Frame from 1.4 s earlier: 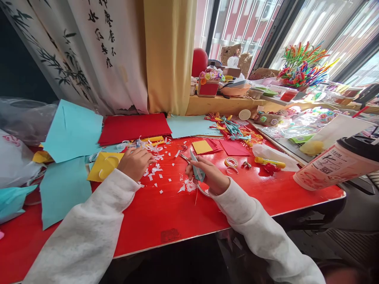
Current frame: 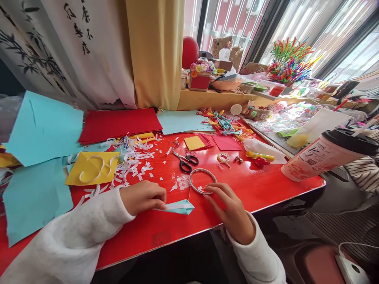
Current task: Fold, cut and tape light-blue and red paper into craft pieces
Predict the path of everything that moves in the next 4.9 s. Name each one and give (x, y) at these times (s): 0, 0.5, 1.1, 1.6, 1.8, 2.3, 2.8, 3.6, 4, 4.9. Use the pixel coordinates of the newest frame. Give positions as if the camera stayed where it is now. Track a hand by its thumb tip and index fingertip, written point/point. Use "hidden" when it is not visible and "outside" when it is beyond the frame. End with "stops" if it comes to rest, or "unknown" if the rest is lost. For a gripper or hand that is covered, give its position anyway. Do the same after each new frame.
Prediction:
thin white tape roll: (203, 181) (203, 179) (204, 176) (189, 170) (188, 173) (187, 166) (185, 167) (190, 170) (219, 171) (217, 174)
left hand: (169, 204)/(161, 209) (165, 199)/(164, 199) (183, 178)/(183, 182) (189, 182)/(192, 178) (185, 176)/(187, 172) (184, 178)/(189, 171) (184, 174)/(185, 173) (182, 182)/(187, 182) (177, 168)/(183, 168) (175, 186)/(173, 169)
right hand: (210, 197)/(205, 189) (195, 189)/(188, 179) (209, 182)/(208, 164) (197, 180)/(203, 160) (192, 174)/(190, 173) (194, 175)/(187, 168) (191, 176)/(184, 170) (192, 175)/(186, 173) (214, 173)/(213, 155) (187, 176)/(188, 178)

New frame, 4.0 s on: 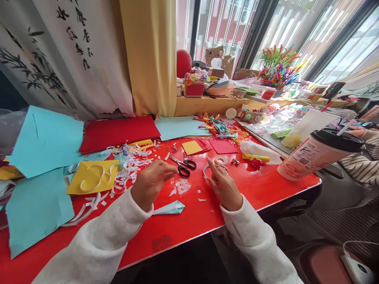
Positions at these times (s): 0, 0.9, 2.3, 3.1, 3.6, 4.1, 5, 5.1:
folded light-blue paper piece: (171, 208) (171, 208) (174, 198) (176, 197) (176, 197) (177, 195) (178, 191) (177, 190)
left hand: (173, 172)/(179, 172) (173, 190)/(171, 174) (178, 202)/(174, 205) (179, 196)/(177, 201) (177, 194)/(175, 204) (176, 192)/(179, 194) (177, 189)/(180, 189) (176, 189)/(176, 194)
right hand: (211, 175)/(208, 158) (184, 179)/(185, 181) (180, 192)/(181, 193) (178, 191)/(181, 191) (179, 190)/(184, 191) (182, 189)/(183, 191) (186, 184)/(184, 178) (197, 180)/(195, 170)

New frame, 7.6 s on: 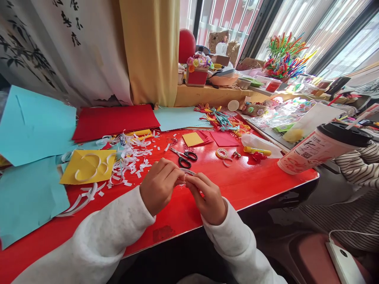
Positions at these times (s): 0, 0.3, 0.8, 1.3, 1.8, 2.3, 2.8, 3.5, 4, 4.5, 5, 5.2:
folded light-blue paper piece: (169, 187) (169, 187) (169, 187) (169, 187) (169, 189) (169, 184) (167, 188) (181, 185) stops
thin white tape roll: (187, 174) (203, 170) (224, 170) (224, 171) (218, 168) stops
left hand: (182, 179)/(183, 179) (183, 185)/(187, 182) (168, 173)/(183, 174) (167, 170)/(174, 170) (173, 175)/(177, 177) (171, 182)/(169, 173) (172, 183)/(169, 174) (177, 178)/(178, 174) stops
right hand: (190, 185)/(182, 179) (207, 174)/(202, 168) (216, 172)/(211, 168) (216, 175)/(216, 156) (178, 182)/(178, 183) (184, 180)/(182, 181) (184, 181)/(182, 185) (185, 180)/(183, 183) (185, 179)/(187, 186) stops

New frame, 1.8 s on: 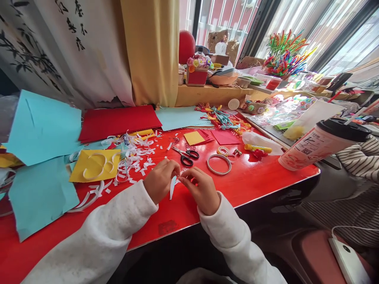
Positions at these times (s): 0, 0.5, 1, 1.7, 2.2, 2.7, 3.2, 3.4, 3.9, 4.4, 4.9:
folded light-blue paper piece: (173, 185) (172, 181) (171, 185) (184, 181) (184, 181) (183, 180) (183, 179) (183, 179) (183, 180) (183, 180) (186, 183)
left hand: (176, 171)/(180, 173) (174, 179)/(171, 170) (175, 180)/(172, 171) (180, 174)/(180, 171) (184, 175)/(182, 172) (183, 176)/(180, 172) (182, 176)/(180, 172) (182, 176)/(181, 173) (185, 175)/(182, 173) (184, 175)/(182, 172) (186, 174)/(185, 170)
right hand: (181, 178)/(181, 179) (187, 176)/(184, 177) (186, 177)/(185, 181) (188, 176)/(186, 180) (187, 175)/(190, 182) (189, 175)/(188, 180) (188, 175)/(189, 182) (187, 175)/(189, 181) (186, 176)/(189, 182) (185, 176)/(192, 183) (188, 178)/(184, 182)

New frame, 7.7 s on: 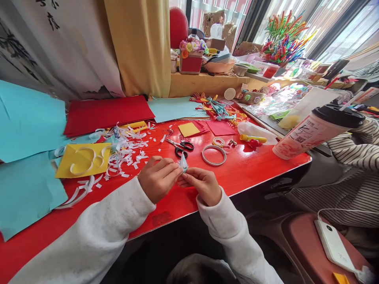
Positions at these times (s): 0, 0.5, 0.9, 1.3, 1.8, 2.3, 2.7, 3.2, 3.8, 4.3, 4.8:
folded light-blue paper piece: (184, 164) (183, 164) (184, 164) (184, 163) (184, 165) (175, 163) (179, 161) (184, 162) (184, 162) (184, 164) (184, 167)
white tape backing strip: hidden hidden hidden hidden (179, 170) (131, 135) hidden hidden hidden hidden hidden
left hand: (178, 175)/(185, 171) (178, 175)/(183, 171) (179, 173)/(183, 170) (180, 174)/(183, 170) (179, 171)/(180, 170) (126, 136)/(127, 134) (170, 161)/(171, 154) (177, 168)/(179, 163) (175, 172)/(179, 166) (176, 174)/(182, 169) (177, 175)/(182, 173)

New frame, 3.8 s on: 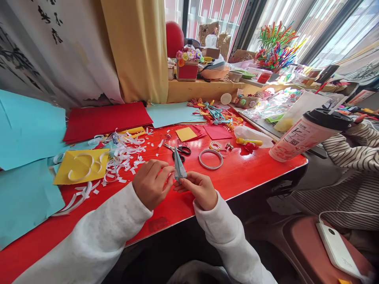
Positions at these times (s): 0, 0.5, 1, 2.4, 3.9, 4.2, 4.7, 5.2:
folded light-blue paper piece: (179, 167) (180, 168) (180, 172) (172, 173) (178, 171) stops
left hand: (171, 176)/(175, 171) (173, 179)/(178, 174) (173, 180)/(178, 177) (166, 168)/(157, 158) (174, 180)/(180, 176) (173, 179)/(180, 176) (175, 178)/(176, 177) (164, 171)/(166, 169)

